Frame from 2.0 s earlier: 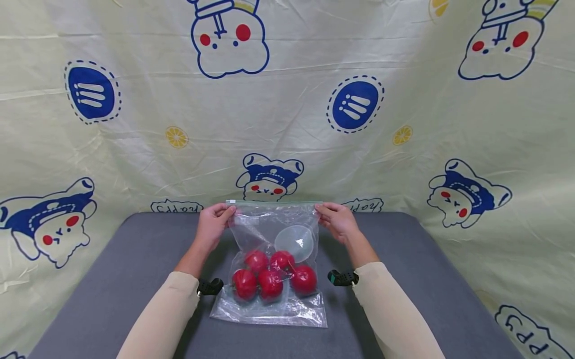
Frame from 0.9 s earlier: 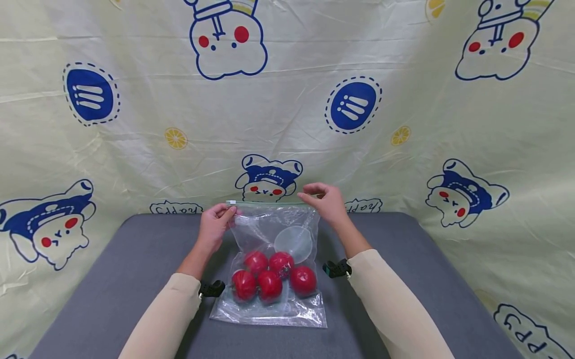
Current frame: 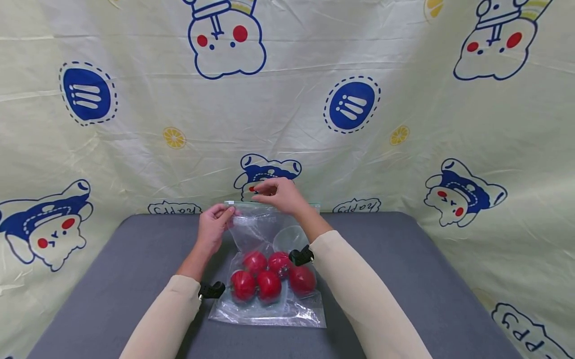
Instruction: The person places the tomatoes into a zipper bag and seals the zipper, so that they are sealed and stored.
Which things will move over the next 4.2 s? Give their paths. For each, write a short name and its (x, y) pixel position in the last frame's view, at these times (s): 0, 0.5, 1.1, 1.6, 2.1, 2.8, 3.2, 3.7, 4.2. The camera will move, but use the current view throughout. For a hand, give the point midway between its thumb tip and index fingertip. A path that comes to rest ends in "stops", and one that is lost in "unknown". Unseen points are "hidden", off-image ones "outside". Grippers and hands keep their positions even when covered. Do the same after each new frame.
right hand: (264, 195) (252, 200) (245, 204) (244, 207) (245, 207) (251, 207) (255, 207) (261, 207) (269, 207)

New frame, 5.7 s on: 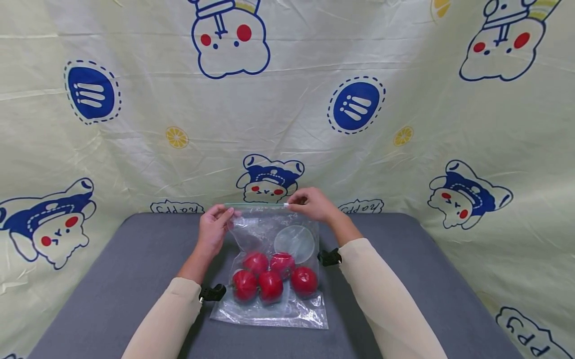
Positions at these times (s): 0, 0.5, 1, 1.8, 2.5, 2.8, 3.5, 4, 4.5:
right hand: (297, 207) (296, 207) (302, 206) (311, 205) (318, 204) (320, 204) (324, 204) (324, 203) (319, 204)

